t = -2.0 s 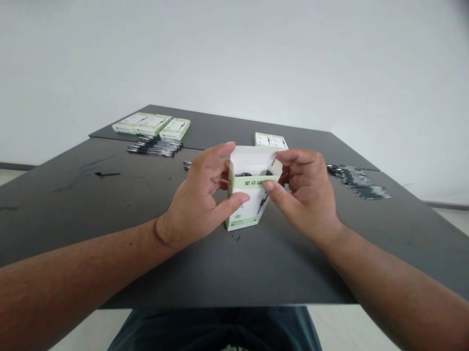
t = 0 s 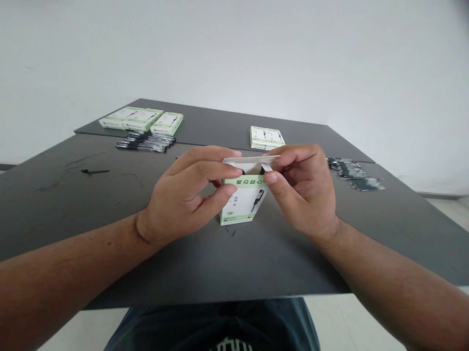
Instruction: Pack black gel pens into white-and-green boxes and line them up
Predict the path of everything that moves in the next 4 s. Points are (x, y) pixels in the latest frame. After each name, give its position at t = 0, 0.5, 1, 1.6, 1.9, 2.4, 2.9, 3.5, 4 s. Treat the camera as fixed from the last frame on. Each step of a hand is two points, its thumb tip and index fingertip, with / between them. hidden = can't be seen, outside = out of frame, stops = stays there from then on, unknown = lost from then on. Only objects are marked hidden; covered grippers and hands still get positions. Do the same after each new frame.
left hand: (232, 188)/(242, 175) (236, 195)/(250, 171) (243, 186)/(252, 179) (247, 180)/(248, 173) (245, 178)/(246, 170) (243, 173)/(245, 169) (243, 184)/(254, 168) (242, 188)/(257, 169) (242, 191)/(253, 170)
right hand: (264, 174)/(266, 159) (261, 177)/(256, 173) (255, 192)/(254, 175) (257, 180)/(257, 172) (258, 174)/(259, 171) (259, 173)/(261, 171) (261, 178)/(257, 168) (260, 186)/(256, 171) (256, 187)/(258, 166)

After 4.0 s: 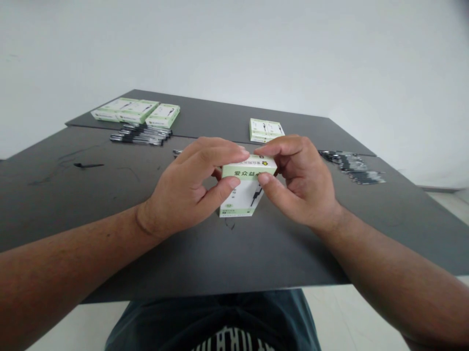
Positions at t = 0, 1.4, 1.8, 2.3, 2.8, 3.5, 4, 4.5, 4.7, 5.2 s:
white-and-green pen box: (243, 191) (225, 152) (238, 117) (235, 126) (243, 125) stops
white-and-green pen box: (163, 114) (163, 114) (163, 114) (163, 114) (163, 114) (163, 114) (163, 114) (168, 111) (172, 111) (227, 153)
left hand: (240, 184)/(252, 163) (231, 161)/(226, 161) (233, 181)/(228, 193) (234, 185)/(226, 196) (233, 186)/(225, 196) (234, 188)/(226, 196) (167, 117)/(165, 111) (185, 131)/(171, 121) (182, 124)/(166, 109) (210, 167)/(212, 148)
right hand: (255, 180)/(257, 158) (232, 187)/(237, 148) (239, 140)/(246, 119) (226, 137)/(235, 130) (232, 134)/(243, 130) (260, 169)/(258, 158) (260, 170)/(258, 159) (258, 169)/(256, 158) (258, 167)/(256, 157) (271, 153)/(268, 145)

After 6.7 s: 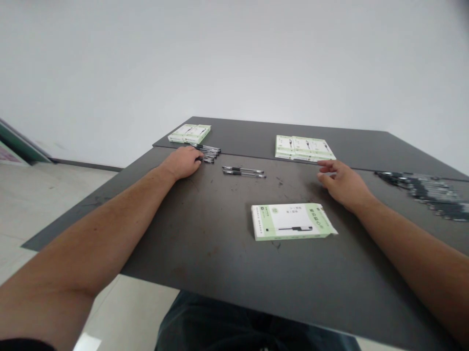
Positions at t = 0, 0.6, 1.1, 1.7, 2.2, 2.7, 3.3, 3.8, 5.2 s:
small bunch of black gel pens: (199, 159) (205, 169) (227, 186) (237, 184) stops
large bunch of black gel pens: (206, 150) (206, 150) (206, 150) (207, 152) (202, 151) (197, 164) (199, 167) (200, 167) (190, 162)
left hand: (200, 162)/(203, 158) (205, 173)/(206, 172) (224, 189)/(229, 189) (212, 160)/(212, 148) (218, 157)/(218, 147) (217, 173)/(216, 161) (194, 175)/(202, 168) (193, 176)/(200, 174) (221, 188)/(226, 182)
right hand: (318, 174)/(317, 165) (317, 175)/(316, 165) (314, 176)/(313, 165) (313, 177)/(312, 165) (313, 177)/(312, 166) (311, 179)/(309, 167) stops

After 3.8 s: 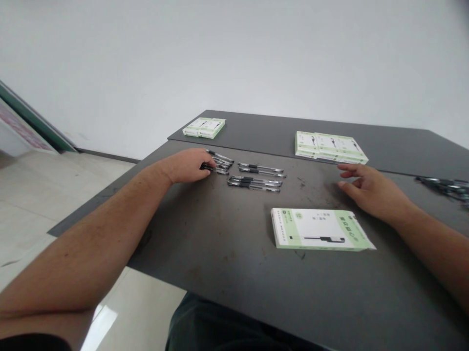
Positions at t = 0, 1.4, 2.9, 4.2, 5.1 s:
black gel pen: (262, 172) (262, 172) (262, 172) (257, 173) (253, 178)
left hand: (208, 171)/(214, 169) (237, 186)/(242, 180) (241, 183)/(244, 171) (243, 178)/(241, 179) (250, 166)/(253, 163)

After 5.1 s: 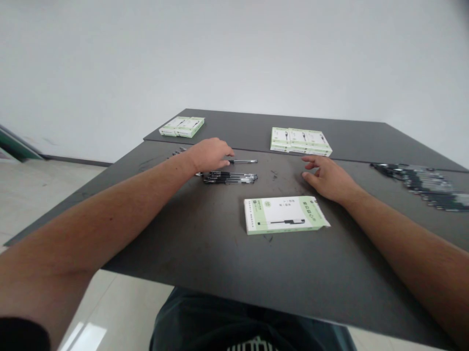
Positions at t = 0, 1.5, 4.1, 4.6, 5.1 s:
white-and-green pen box: (284, 214) (284, 214) (318, 188) (288, 175) (286, 176)
small bunch of black gel pens: (229, 178) (230, 179) (219, 178) stops
black gel pen: (237, 161) (231, 175) hidden hidden hidden
black gel pen: hidden hidden hidden (401, 52) (347, 77)
left hand: (227, 163)/(231, 160) (215, 191)/(216, 183) (296, 218)/(297, 189) (281, 185)/(275, 175) (280, 185)/(274, 174)

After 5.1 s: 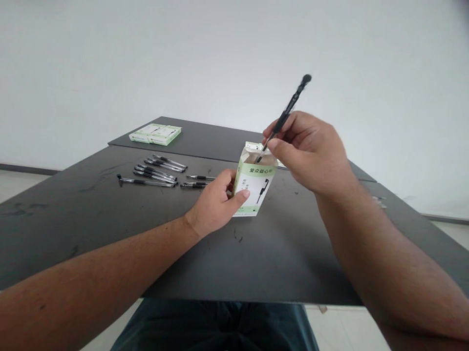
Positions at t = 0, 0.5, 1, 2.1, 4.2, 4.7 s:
white-and-green pen box: (253, 183) (251, 188) (252, 188) (249, 188) (277, 192) (254, 189)
black gel pen: (284, 115) (256, 147) (255, 159) (255, 151) hidden hidden
left hand: (248, 191)/(244, 182) (248, 192)/(244, 183) (248, 193)/(245, 181) (247, 190)/(244, 177) (253, 205)/(252, 188) (250, 189)/(243, 175)
right hand: (265, 144)/(267, 142) (256, 165)/(255, 157) (261, 160)/(252, 138) (251, 157)/(254, 159) unknown

